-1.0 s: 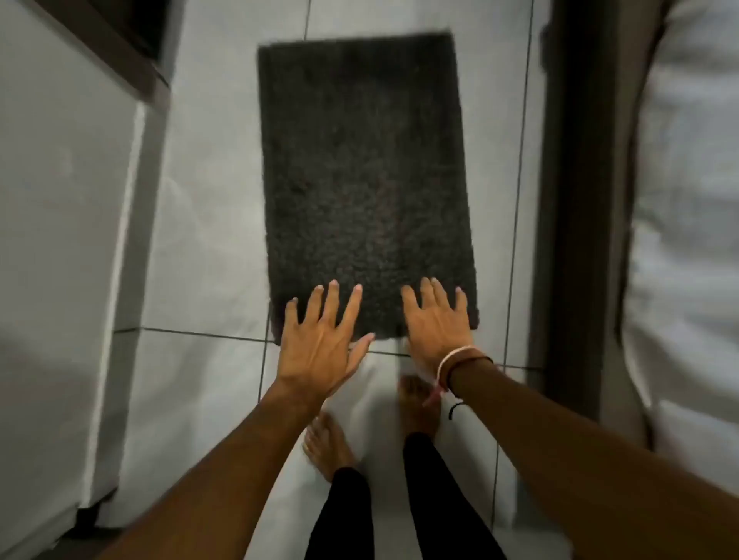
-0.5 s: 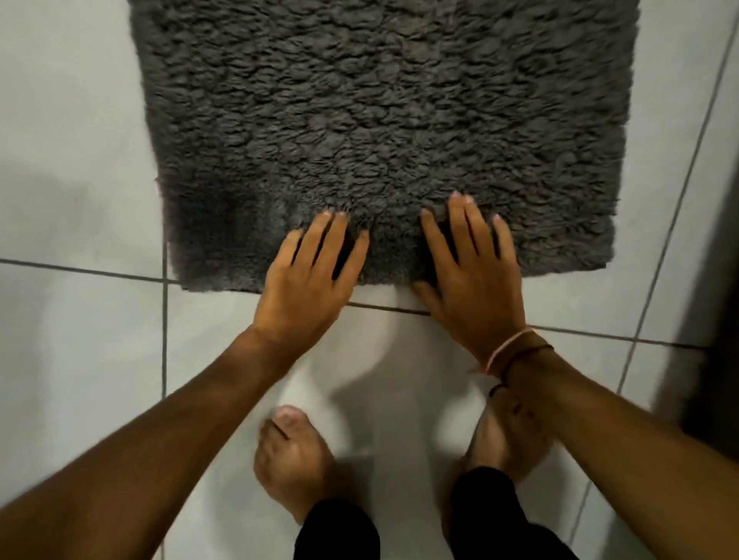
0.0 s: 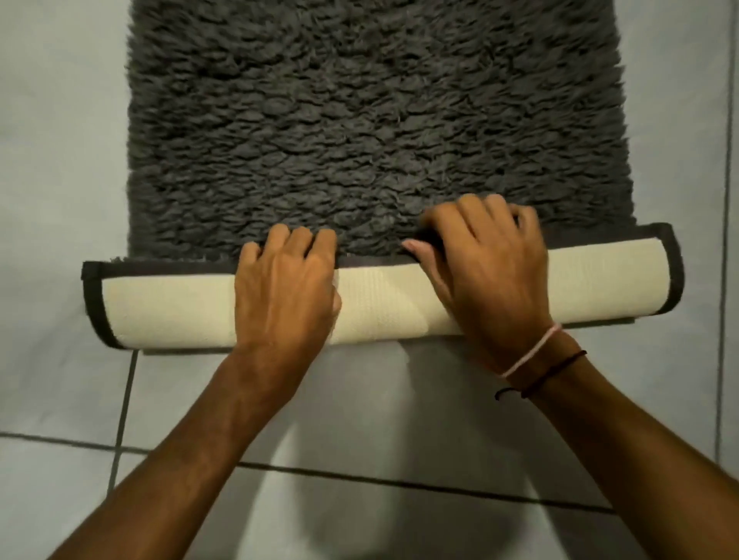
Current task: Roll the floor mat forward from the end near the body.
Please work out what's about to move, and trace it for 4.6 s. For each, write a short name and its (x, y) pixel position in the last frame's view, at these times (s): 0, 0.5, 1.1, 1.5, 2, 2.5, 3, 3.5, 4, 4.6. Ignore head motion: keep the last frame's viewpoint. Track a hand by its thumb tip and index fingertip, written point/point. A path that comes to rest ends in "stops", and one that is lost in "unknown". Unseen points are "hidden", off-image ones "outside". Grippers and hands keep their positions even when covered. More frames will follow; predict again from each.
dark gray shaggy floor mat with cream backing: (381, 162) (366, 143) (376, 56) (374, 90) (375, 70) (377, 12) (373, 162) (367, 126) (371, 73) (361, 25)
left hand: (307, 278)/(312, 260) (355, 323)/(333, 264) (369, 227)/(307, 139) (351, 268)/(302, 221) (360, 250)/(318, 161) outside/(308, 34) (336, 188)/(290, 225) (350, 176)/(318, 108) (352, 129)/(313, 28) outside
right hand: (415, 227)/(443, 227) (416, 285)/(432, 236) (391, 183)/(426, 139) (380, 223)/(450, 217) (414, 173)/(448, 106) (420, 73)/(477, 18) (423, 264)/(489, 227) (465, 106)/(489, 76) (418, 82)/outside (412, 27)/outside

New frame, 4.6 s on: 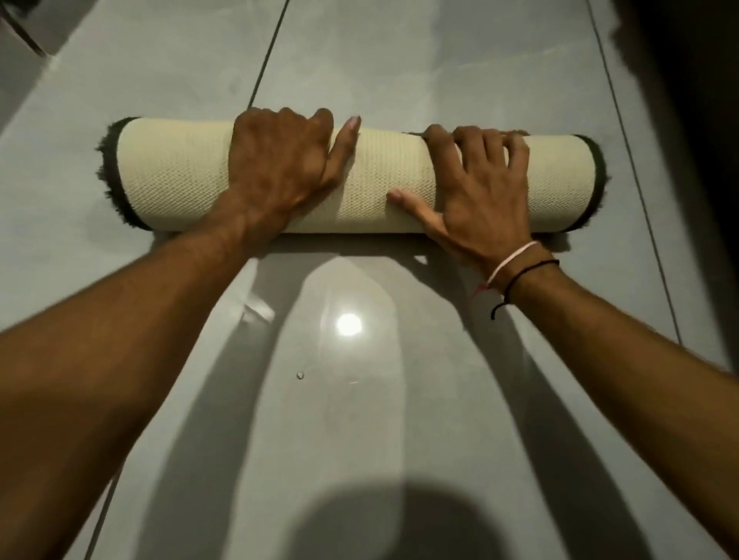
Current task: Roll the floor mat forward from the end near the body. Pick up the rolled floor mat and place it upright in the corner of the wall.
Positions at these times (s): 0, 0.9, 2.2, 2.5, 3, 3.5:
dark gray shaggy floor mat with cream backing: (356, 179) (356, 255) (333, 211) (331, 20) outside outside
left hand: (354, 118)/(306, 142) (371, 278)/(319, 198) (354, 131)/(316, 172) outside/(305, 11) outside outside
right hand: (396, 190)/(438, 141) (434, 166)/(450, 166) (457, 150)/(444, 208) outside/(465, 41) unknown

